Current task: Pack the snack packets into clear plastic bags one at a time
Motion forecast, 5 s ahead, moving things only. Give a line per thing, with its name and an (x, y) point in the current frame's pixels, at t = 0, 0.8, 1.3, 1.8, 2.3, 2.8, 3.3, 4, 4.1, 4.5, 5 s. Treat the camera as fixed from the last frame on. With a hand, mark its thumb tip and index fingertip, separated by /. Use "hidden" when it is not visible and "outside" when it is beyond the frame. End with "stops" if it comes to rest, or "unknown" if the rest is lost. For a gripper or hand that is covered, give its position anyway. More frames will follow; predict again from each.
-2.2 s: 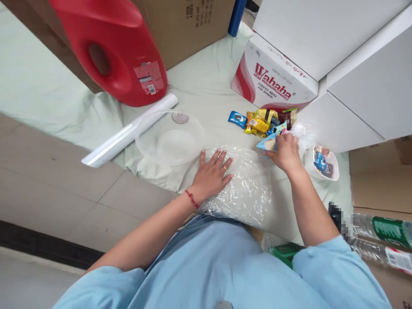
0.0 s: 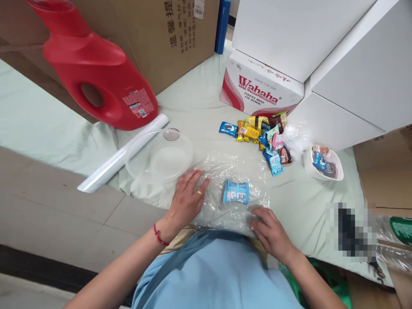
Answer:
light blue snack packet: (236, 192) (236, 192) (236, 192) (236, 192) (237, 190) (235, 190) (231, 192) (235, 188) (235, 188) (224, 183) (233, 178)
clear plastic bag: (230, 196) (232, 180) (232, 181) (231, 179) (231, 179) (229, 186) (233, 189) (241, 189) (238, 190) (223, 183) (233, 178)
left hand: (200, 191)/(212, 179) (203, 183)/(203, 193) (204, 175)/(203, 185) (200, 212)/(204, 204) (230, 196)/(236, 188) (213, 198)/(224, 199) (215, 186)/(212, 167) (236, 201)/(242, 194) (234, 202)/(241, 195) (227, 205)/(235, 202) (201, 197)/(209, 193)
right hand: (256, 226)/(248, 225) (257, 188)/(256, 191) (258, 194)/(255, 188) (266, 176)/(263, 175) (240, 164)/(238, 159) (243, 201)/(226, 195) (240, 204)/(224, 196) (257, 194)/(253, 186) (255, 195)/(254, 190) (227, 181)/(224, 183) (237, 190)/(230, 178)

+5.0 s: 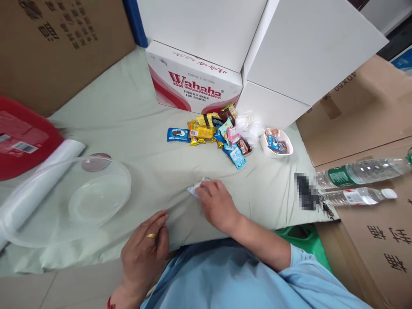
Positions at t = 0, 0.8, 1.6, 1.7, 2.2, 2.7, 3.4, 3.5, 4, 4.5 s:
light blue snack packet: (196, 189) (279, 139) (283, 141) stops
clear plastic bag: (198, 187) (279, 139) (283, 141) stops
clear plastic bag: (248, 126) (248, 126) (260, 125) (247, 144) (219, 213) (214, 209) (194, 217) (202, 214) (215, 211) (205, 204)
left hand: (162, 225)/(169, 217) (171, 219)/(177, 214) (169, 221)/(175, 216) (169, 220)/(174, 215) (209, 213)/(203, 206) (165, 204)/(167, 209) (164, 202)/(171, 220) (169, 200)/(172, 220) (175, 223)/(179, 214) (183, 218)/(179, 197)
right hand: (204, 199)/(194, 190) (284, 135)/(283, 132) (267, 125)/(265, 128) (262, 146)/(262, 148) (217, 201)/(221, 199) (241, 186)/(244, 185) (219, 208)/(220, 209) (225, 199)/(228, 201) (230, 161)/(226, 163) (225, 204)/(219, 192)

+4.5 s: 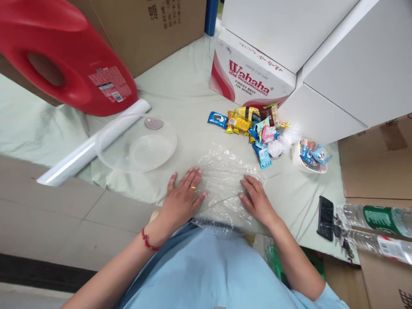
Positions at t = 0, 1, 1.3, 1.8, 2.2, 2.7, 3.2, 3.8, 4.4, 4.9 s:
clear plastic bag: (225, 186) (221, 191) (221, 191) (221, 191) (221, 191) (222, 188) (225, 176) (226, 179) (223, 187) (230, 188)
yellow snack packet: (239, 124) (236, 163) (222, 185) (234, 180) (223, 187) (223, 187) (223, 187) (226, 186) (220, 186) (221, 186)
left hand: (203, 191)/(204, 172) (206, 185)/(208, 169) (204, 186)/(205, 169) (197, 193)/(199, 175) (174, 210)/(191, 192) (185, 197)/(190, 198) (184, 187)/(181, 172) (220, 192)/(227, 186) (199, 180)/(195, 164) (215, 185)/(213, 184)
right hand: (241, 195)/(239, 181) (241, 171)/(239, 157) (229, 193)/(226, 178) (237, 188)/(237, 174) (239, 206)/(235, 191) (249, 218)/(244, 219) (260, 181)/(256, 179) (232, 166)/(228, 162) (227, 198)/(210, 189) (223, 199)/(214, 196)

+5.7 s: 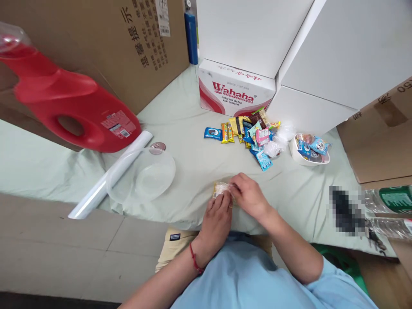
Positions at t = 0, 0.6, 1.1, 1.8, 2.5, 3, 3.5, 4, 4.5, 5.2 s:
clear plastic bag: (223, 190) (228, 182) (274, 166) (320, 149) (333, 157) (349, 142) (344, 132) stops
yellow snack packet: (223, 190) (227, 182) (273, 165) (320, 149) (333, 157) (349, 142) (344, 132) stops
small white bowl of snacks: (310, 151) (310, 151) (310, 151) (310, 151) (318, 156) (337, 143) (336, 138) stops
crumpled clear plastic bag: (272, 149) (272, 149) (272, 149) (272, 149) (272, 149) (272, 149) (272, 149) (279, 156) (248, 180) (248, 177)
crumpled clear plastic bag: hidden hidden hidden hidden hidden hidden hidden (278, 150) (241, 167) (260, 174)
left hand: (227, 209)/(232, 199) (200, 205)/(206, 199) (206, 202)/(212, 197) (205, 203)/(213, 199) (205, 203)/(213, 198) (205, 200)/(212, 197) (205, 201)/(213, 198) (211, 193)/(219, 190) (257, 189)/(253, 172) (251, 178)/(251, 180)
right hand: (232, 185)/(230, 188) (237, 190)/(227, 180) unknown

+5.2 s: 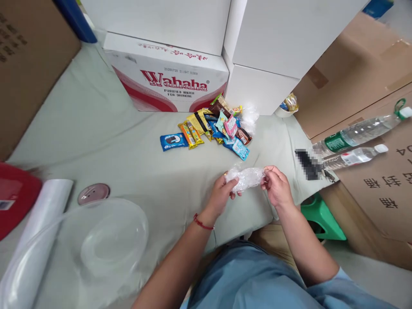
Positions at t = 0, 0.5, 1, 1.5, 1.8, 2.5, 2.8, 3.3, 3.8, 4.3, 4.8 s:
crumpled clear plastic bag: (237, 179) (224, 170) (231, 176) (238, 177) (237, 178) (241, 169) (245, 171) (247, 171) (240, 171) (247, 172) (250, 178)
crumpled clear plastic bag: (255, 177) (270, 185) (286, 107) (246, 101) stops
left hand: (241, 179)/(239, 178) (223, 166)/(230, 170) (238, 177)/(228, 169) (238, 176)/(229, 170) (238, 173)/(230, 172) (237, 172)/(231, 174) (239, 175)/(233, 175) (238, 174)/(230, 175) (237, 176)/(228, 175) (241, 179)/(232, 179) (244, 183)/(238, 176)
right hand: (264, 171)/(264, 173) (279, 183)/(279, 184) (281, 118)/(276, 118) (256, 138)/(252, 136) (244, 174)/(240, 174) (249, 171)/(247, 175) (263, 170)/(255, 168) (257, 173)/(258, 177) (249, 178)/(248, 173) (260, 173)/(258, 174) (263, 175)/(262, 176)

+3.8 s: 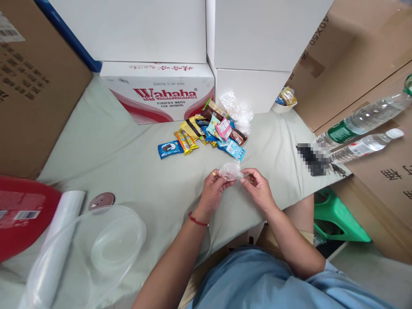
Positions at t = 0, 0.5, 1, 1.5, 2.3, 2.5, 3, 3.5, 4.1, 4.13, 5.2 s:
crumpled clear plastic bag: (231, 172) (238, 172) (242, 178) (235, 174) (240, 177) (240, 177) (239, 174) (244, 175) (243, 179) (244, 179) (251, 189)
left hand: (229, 177)/(222, 177) (233, 180)/(225, 180) (236, 184)/(231, 177) (227, 177)/(221, 179) (225, 177)/(225, 180) (228, 180)/(227, 184) (219, 174)/(219, 178) (237, 188)/(220, 165) (216, 169)/(213, 171) (213, 168)/(209, 170) (228, 182)/(222, 180)
right hand: (241, 178)/(242, 173) (251, 172)/(252, 174) (255, 174)/(257, 175) (244, 173)/(246, 175) (246, 173)/(245, 174) (244, 170)/(246, 172) (251, 168)/(252, 172) (256, 166)/(257, 171) (257, 170)/(258, 174) (258, 169)/(260, 174) (269, 180)/(269, 183)

